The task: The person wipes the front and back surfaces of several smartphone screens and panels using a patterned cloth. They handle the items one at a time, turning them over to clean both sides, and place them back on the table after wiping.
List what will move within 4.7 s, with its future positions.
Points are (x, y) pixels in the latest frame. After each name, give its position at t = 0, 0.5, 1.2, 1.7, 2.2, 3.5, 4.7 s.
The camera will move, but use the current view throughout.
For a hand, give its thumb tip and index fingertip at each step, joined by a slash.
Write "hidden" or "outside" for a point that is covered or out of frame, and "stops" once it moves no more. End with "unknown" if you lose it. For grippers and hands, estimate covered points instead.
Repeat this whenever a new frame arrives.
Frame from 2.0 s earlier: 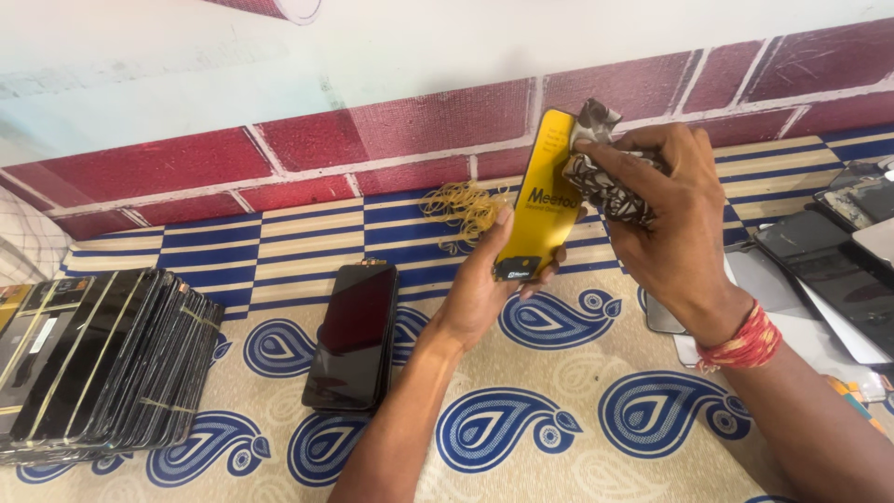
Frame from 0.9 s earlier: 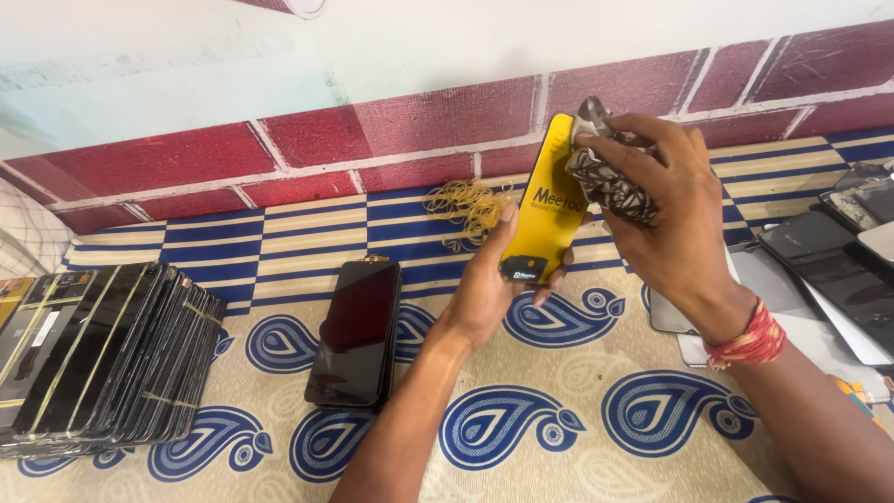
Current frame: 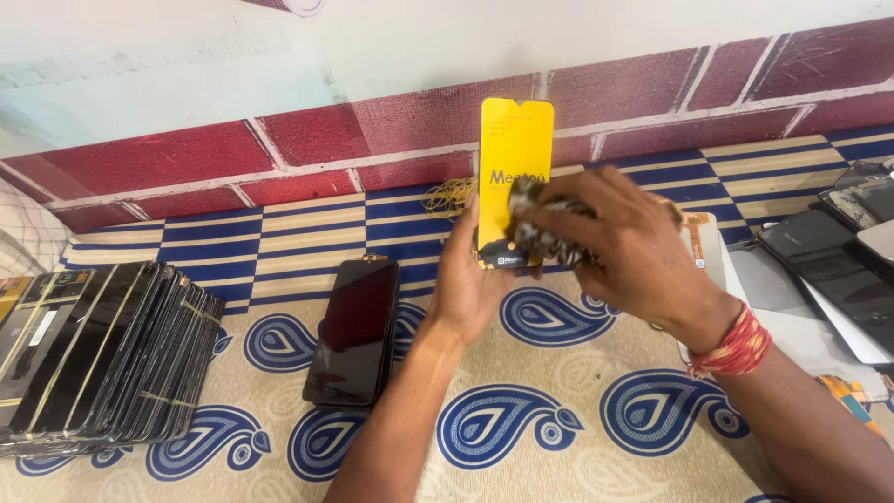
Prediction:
yellow-backed Meetoo phone screen: (514, 183) (498, 180) (498, 177) (512, 175) (536, 187) stops
brown and white patterned cloth: (555, 228) (556, 231) (532, 253) (540, 230) (561, 201) (565, 208) (601, 191)
left hand: (466, 196)/(526, 189) (451, 190)/(513, 183) (453, 194)/(514, 178) (468, 199)/(522, 185) (490, 210)/(535, 195) (486, 208)/(538, 202) (478, 206)/(537, 199)
right hand: (581, 250)/(523, 217) (591, 264)/(524, 228) (571, 283)/(495, 252) (564, 247)/(509, 220) (588, 231)/(531, 175) (590, 243)/(535, 189) (617, 212)/(575, 166)

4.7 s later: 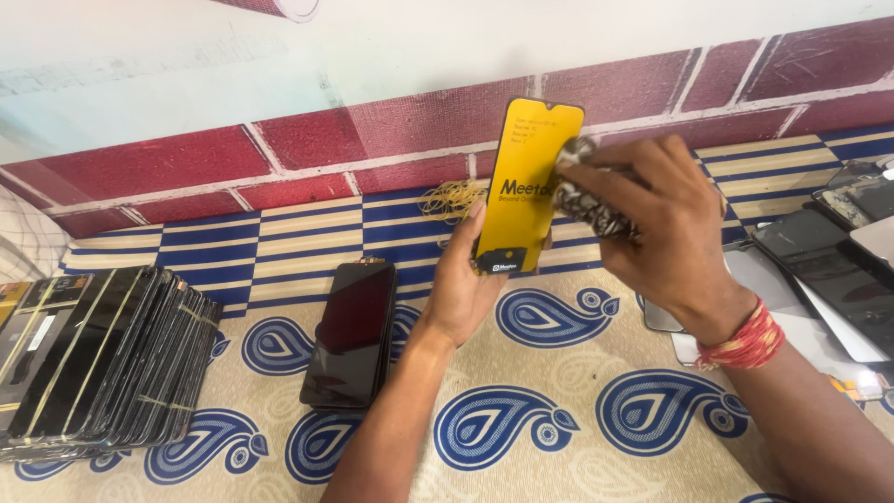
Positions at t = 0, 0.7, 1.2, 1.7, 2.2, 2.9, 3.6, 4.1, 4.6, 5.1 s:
yellow-backed Meetoo phone screen: (525, 187) (538, 193) (524, 189) (519, 185) (523, 190) (535, 194) (518, 187) (531, 190) (544, 196) (546, 196)
brown and white patterned cloth: (595, 191) (570, 184) (590, 174) (535, 229) (587, 188) (563, 202) (541, 231) (540, 233) (566, 199) (559, 196)
left hand: (474, 208)/(532, 200) (486, 214)/(537, 208) (473, 209)/(531, 200) (467, 206)/(511, 192) (475, 208)/(531, 202) (483, 214)/(531, 201) (469, 204)/(515, 192) (481, 209)/(528, 206) (492, 212)/(541, 210) (497, 219)/(537, 200)
right hand: (612, 212)/(569, 166) (590, 222)/(542, 156) (610, 213)/(567, 140) (564, 260)/(502, 208) (605, 220)/(561, 156) (585, 236)/(533, 182) (570, 256)/(511, 218) (564, 265)/(506, 216) (585, 236)/(539, 164) (563, 241)/(539, 156)

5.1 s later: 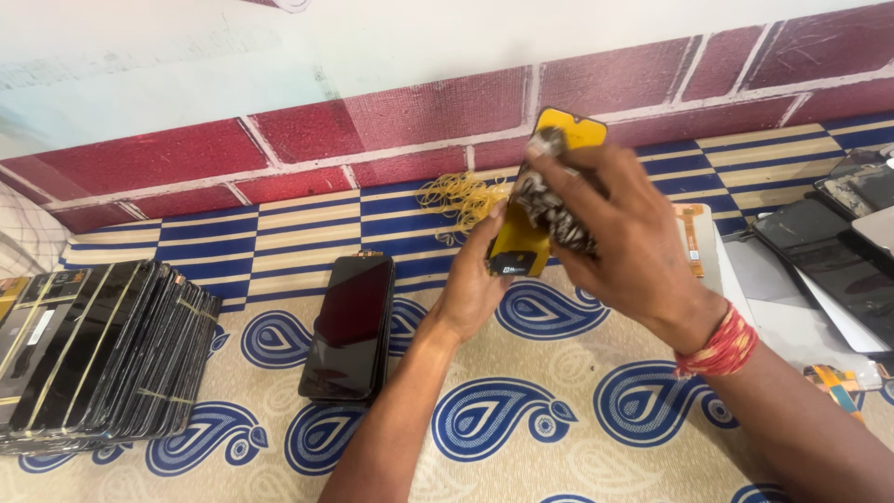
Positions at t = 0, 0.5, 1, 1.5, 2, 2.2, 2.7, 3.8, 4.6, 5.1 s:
yellow-backed Meetoo phone screen: (543, 193) (505, 177) (508, 178) (510, 176) (539, 190) (545, 193) (504, 177) (537, 171) (526, 184) (514, 202)
brown and white patterned cloth: (556, 193) (519, 245) (528, 248) (542, 232) (594, 163) (592, 165) (545, 220) (590, 210) (587, 232) (583, 240)
left hand: (494, 215)/(534, 197) (455, 198)/(508, 183) (459, 199)/(503, 178) (459, 201)/(507, 181) (491, 212)/(544, 212) (496, 213)/(553, 217) (452, 198)/(500, 175) (540, 231)/(522, 164) (546, 222)/(494, 162) (494, 196)/(482, 158)
right hand: (559, 237)/(536, 153) (539, 285)/(482, 229) (563, 276)/(501, 248) (572, 268)/(509, 222) (598, 190)/(576, 122) (591, 190)/(569, 119) (581, 248)/(513, 213) (565, 198)/(557, 171) (559, 192)/(564, 193) (546, 211)/(544, 196)

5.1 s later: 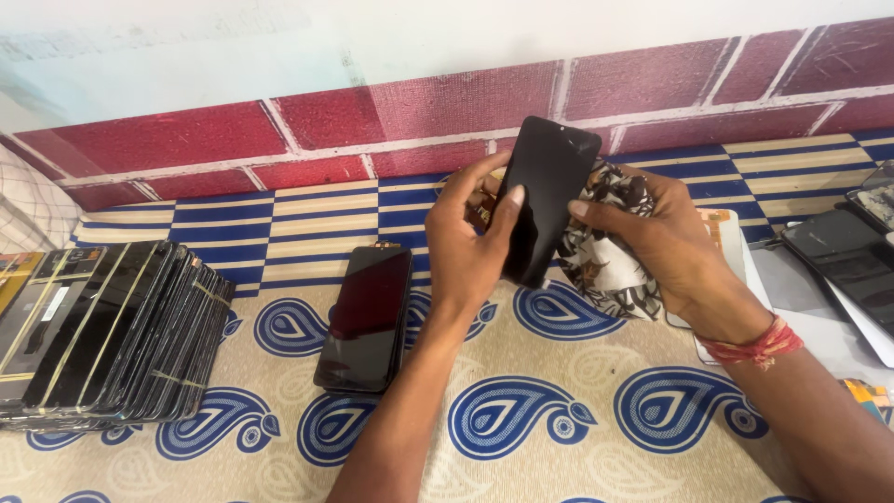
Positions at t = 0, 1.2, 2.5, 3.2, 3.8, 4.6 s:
yellow-backed Meetoo phone screen: (542, 198) (482, 240) (431, 266) (393, 298) (369, 317) (376, 317)
brown and white patterned cloth: (612, 240) (571, 276) (543, 311) (515, 332) (488, 348) (494, 349)
left hand: (522, 191)/(512, 151) (509, 268)/(467, 181) (460, 292)/(444, 202) (423, 305)/(397, 218) (394, 303)/(367, 272) (405, 297)/(384, 259)
right hand: (575, 209)/(572, 194) (535, 247)/(523, 235) (505, 302)/(490, 223) (475, 334)/(447, 240) (450, 358)/(421, 259) (460, 355)/(425, 260)

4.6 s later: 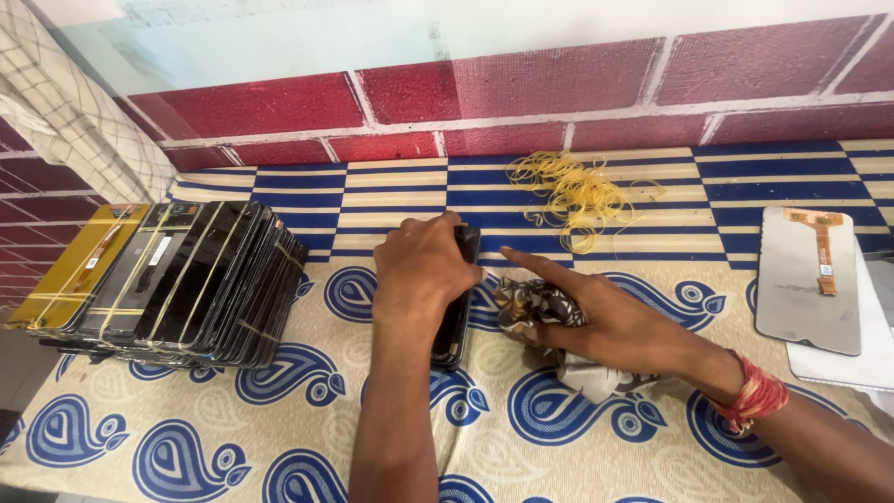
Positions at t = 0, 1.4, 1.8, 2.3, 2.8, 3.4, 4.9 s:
brown and white patterned cloth: (566, 335) (803, 209) (853, 196) (840, 197) (839, 195) (859, 172) (755, 210)
silver-backed phone screen with orange flex cable: (809, 278) (809, 278) (809, 278) (809, 278) (808, 279) (692, 215) (619, 222)
left hand: (474, 275)/(455, 236) (706, 257)/(695, 203) (772, 351)/(781, 284) (795, 346)/(810, 324) (761, 319)/(769, 317) (671, 201)/(683, 178) (573, 149)/(664, 163)
right hand: (530, 338)/(501, 239) (783, 165)/(757, 162) (844, 138)/(820, 142) (824, 144)/(805, 141) (821, 145)/(804, 136) (863, 110)/(858, 83) (773, 187)/(761, 138)

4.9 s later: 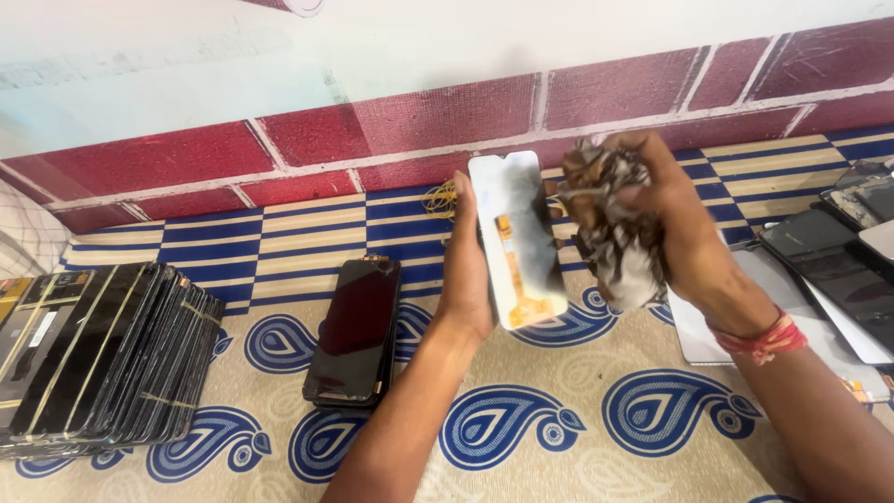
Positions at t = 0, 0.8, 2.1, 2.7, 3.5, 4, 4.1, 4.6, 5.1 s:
brown and white patterned cloth: (615, 221) (532, 289) (538, 275) (556, 293) (587, 217) (560, 238) (547, 249) (543, 255) (581, 215)
silver-backed phone screen with orange flex cable: (517, 240) (506, 237) (518, 241) (482, 230) (540, 257) (526, 248) (511, 239) (521, 244) (530, 250)
left hand: (454, 183)/(538, 187) (444, 187)/(521, 178) (461, 181)/(543, 190) (423, 171)/(504, 180) (504, 200)/(570, 187) (478, 187)/(562, 194) (453, 186)/(533, 178) (473, 201)/(548, 200) (490, 202)/(557, 186)
right hand: (623, 200)/(609, 158) (526, 325)/(501, 296) (539, 303)/(514, 254) (553, 312)/(522, 276) (577, 210)/(573, 161) (554, 245)/(541, 190) (544, 259)/(529, 211) (540, 273)/(523, 224) (570, 213)/(566, 166)

